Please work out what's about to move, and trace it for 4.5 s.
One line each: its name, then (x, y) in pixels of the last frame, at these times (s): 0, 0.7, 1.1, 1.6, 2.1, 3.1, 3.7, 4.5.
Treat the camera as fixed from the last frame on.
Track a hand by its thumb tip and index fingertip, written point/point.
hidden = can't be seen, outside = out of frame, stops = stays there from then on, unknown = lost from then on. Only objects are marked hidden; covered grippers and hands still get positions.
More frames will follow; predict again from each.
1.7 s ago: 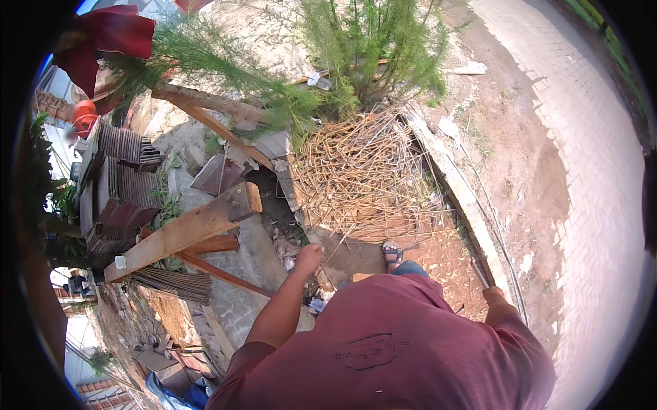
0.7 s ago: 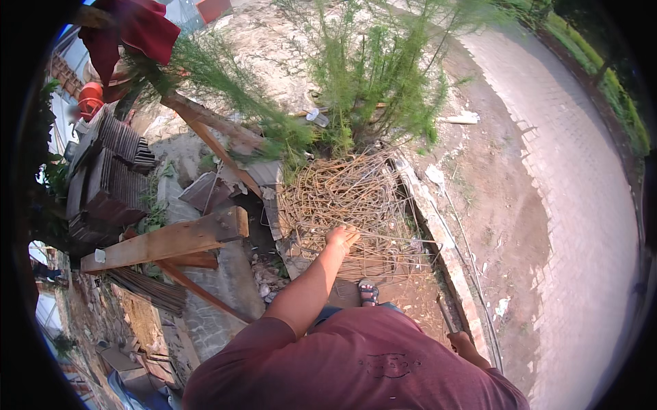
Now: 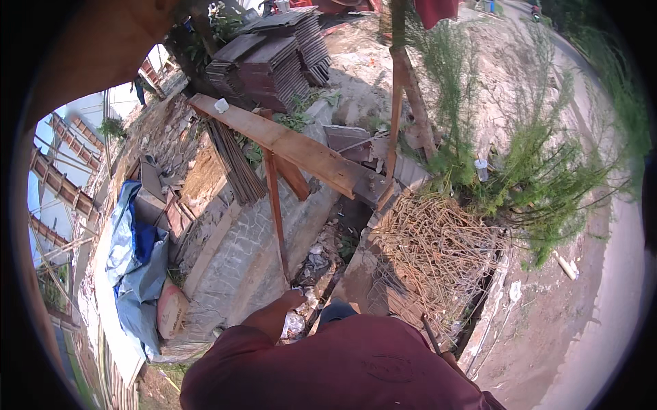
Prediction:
chrome-handled rebar bending tool: (432, 338) (310, 176) (304, 182) (297, 167) (274, 155) (268, 141) (277, 140) (283, 132)
left hand: (307, 299)/(302, 298) (288, 330)/(289, 335) (234, 287)/(236, 290) (285, 327)/(287, 333) (282, 285)/(284, 289) (284, 315)/(286, 321) (259, 227)/(260, 231) (246, 205)/(244, 208)
right hand: (431, 354)/(439, 357) (316, 203)/(319, 211) (307, 207)/(312, 208) (315, 178)/(319, 177) (283, 158)/(290, 155) (277, 149)/(292, 143) (286, 150)/(296, 145) (287, 148)/(292, 146)

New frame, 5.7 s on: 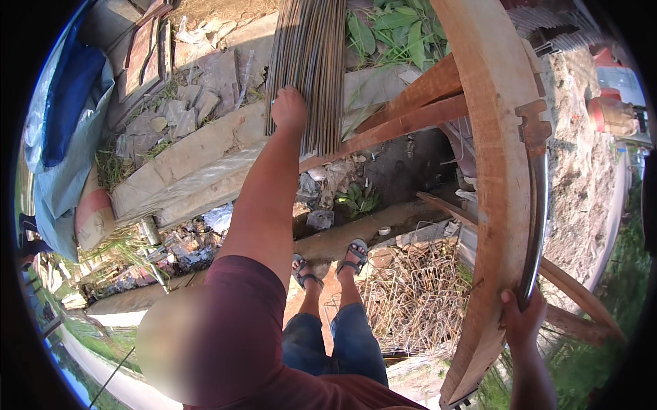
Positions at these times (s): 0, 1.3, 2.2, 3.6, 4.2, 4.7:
chrome-handled rebar bending tool: (540, 217) (508, 205) (532, 246) outside outside (471, 408)
thin steel rebar rod: (299, 46) (283, 56) (212, 262) (475, 320) (454, 382) (482, 347)
left hand: (299, 96)/(291, 97) (270, 250)/(291, 246) (235, 351)/(236, 343) (367, 398)/(368, 388) (423, 395)/(427, 381) (470, 357)/(485, 340)
right hand: (507, 289)/(515, 294) (493, 268)/(501, 280) (489, 298)/(501, 286) outside outside outside

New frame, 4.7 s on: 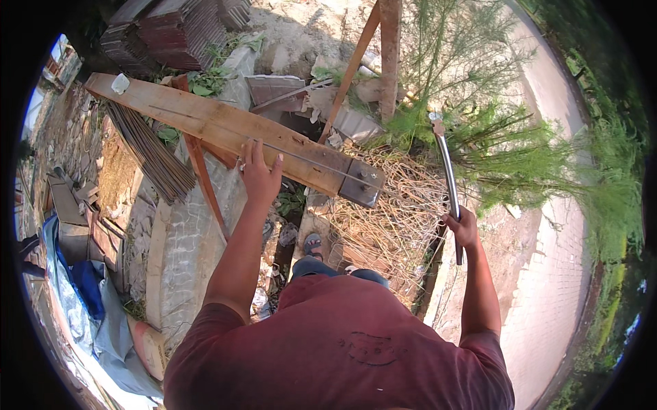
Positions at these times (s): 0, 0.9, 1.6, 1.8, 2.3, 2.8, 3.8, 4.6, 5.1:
chrome-handled rebar bending tool: (451, 184) (468, 215) (462, 218) (467, 211) (447, 191) (423, 172) (414, 164) (418, 158) (405, 156)
thin steel rebar rod: (269, 146) (284, 143) (313, 153) (326, 164) (351, 185) (349, 183) (348, 182) (358, 182) (360, 183)
left hand: (279, 157)/(259, 142) (299, 147)/(273, 133) (300, 144)/(274, 129) (294, 144)/(271, 130) (288, 145)/(267, 130) (289, 147)/(269, 130) (291, 144)/(265, 129) (412, 204)/(419, 209) (403, 211)/(408, 215)
right hand: (444, 217)/(454, 221) (464, 239)/(468, 242) (458, 241)/(463, 244) (467, 237)/(472, 236) (470, 206)/(476, 203) (444, 165)/(446, 160) (424, 153)/(430, 153) (432, 145)/(431, 143) (425, 153)/(425, 150)

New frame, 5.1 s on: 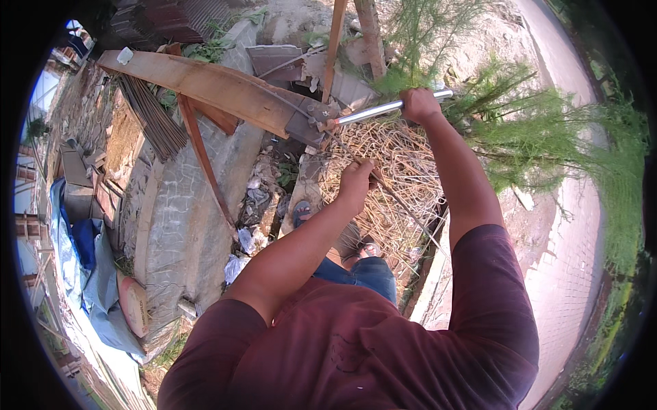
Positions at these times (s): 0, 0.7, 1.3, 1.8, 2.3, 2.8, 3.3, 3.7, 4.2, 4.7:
chrome-handled rebar bending tool: (384, 109) (387, 111) (385, 147) (385, 172) (337, 195) (364, 189) (419, 128) (341, 50) (351, 119) (375, 107)
thin steel rebar rod: (322, 128) (333, 150) (314, 159) (314, 138) (313, 136) (308, 147) (277, 121) (195, 76) (270, 111) (300, 105)
left hand: (372, 163)/(378, 169) (415, 316)/(414, 328) (266, 324)/(261, 327) (253, 335)/(251, 339) (176, 272)/(174, 278) (238, 245)/(238, 254) (210, 271)/(210, 272) (175, 262)/(186, 272) (210, 250)/(212, 262) (230, 224)/(233, 235)
right hand: (407, 106)/(407, 104) (408, 117)/(410, 112) (400, 160)/(411, 157) (421, 192)/(427, 211) (353, 247)/(350, 265) (375, 226)/(382, 231) (385, 175)/(391, 172) (331, 131)/(342, 127) (356, 178)/(376, 184) (383, 156)/(396, 154)

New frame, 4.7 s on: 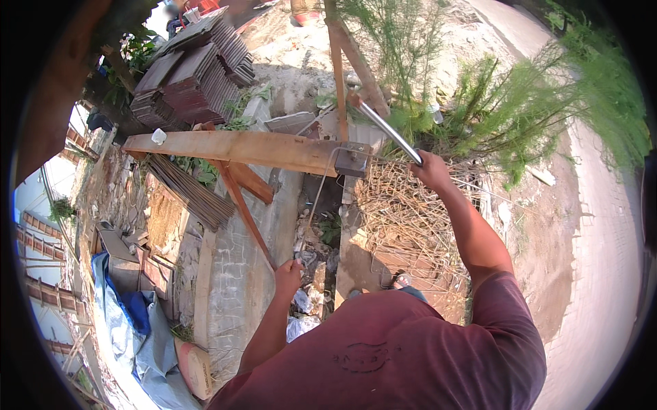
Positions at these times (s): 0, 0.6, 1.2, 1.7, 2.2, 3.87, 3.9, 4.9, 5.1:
chrome-handled rebar bending tool: (392, 133) (371, 141) (381, 146) (433, 160) (414, 143) (411, 150) (411, 151) (414, 176) (409, 182)
thin steel rebar rod: (336, 150) (321, 152) (330, 152) (333, 155) (333, 156) (340, 152) (339, 155) (335, 149) (333, 147)
left hand: (299, 260)/(302, 270) (262, 245)/(263, 256) (314, 172)/(314, 188) (311, 172)/(313, 187) (311, 174)/(315, 187) (444, 283)/(443, 287) (440, 285)/(440, 291) (332, 303)/(332, 314) (328, 304)/(327, 316)
right hand: (410, 167)/(418, 163) (386, 172)/(398, 172) (392, 176)/(404, 176) (448, 144)/(458, 143) (422, 122)/(423, 117) (441, 148)/(442, 145) (442, 148)/(443, 146) (436, 187)/(450, 187) (434, 197)/(447, 199)

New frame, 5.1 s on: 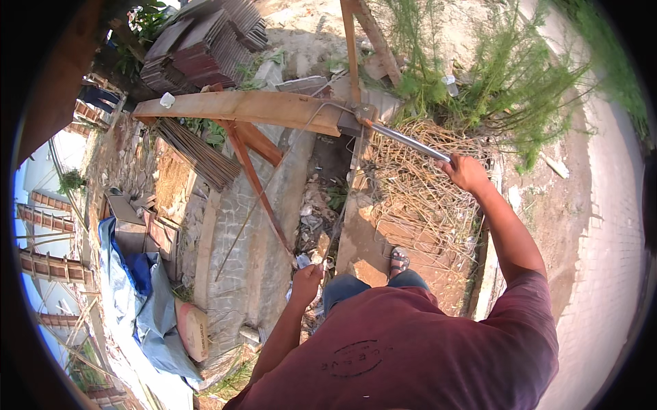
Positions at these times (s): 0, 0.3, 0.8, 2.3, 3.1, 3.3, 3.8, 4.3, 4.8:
chrome-handled rebar bending tool: (416, 146) (411, 152) (405, 158) (417, 156) (418, 148) (413, 156) (408, 162) (421, 153) (409, 154)
thin steel rebar rod: (339, 105) (343, 105) (341, 104) (322, 108) (334, 107) (333, 106) (333, 106) (319, 108) (337, 88)
left hand: (322, 266)/(321, 278) (304, 256)/(302, 265) (289, 242)/(284, 249) (291, 249)/(295, 257) (246, 239)/(245, 242) (247, 241)/(247, 243) (245, 240)/(247, 243) (247, 239)/(249, 247) (253, 255)/(257, 262)
right hand: (441, 163)/(455, 167) (438, 176)/(454, 190) (428, 186)/(440, 201) (435, 184)/(452, 203) (441, 173)/(463, 190) (431, 185)/(450, 200) (422, 190)/(440, 207) (438, 186)/(457, 202) (392, 210)/(397, 215)

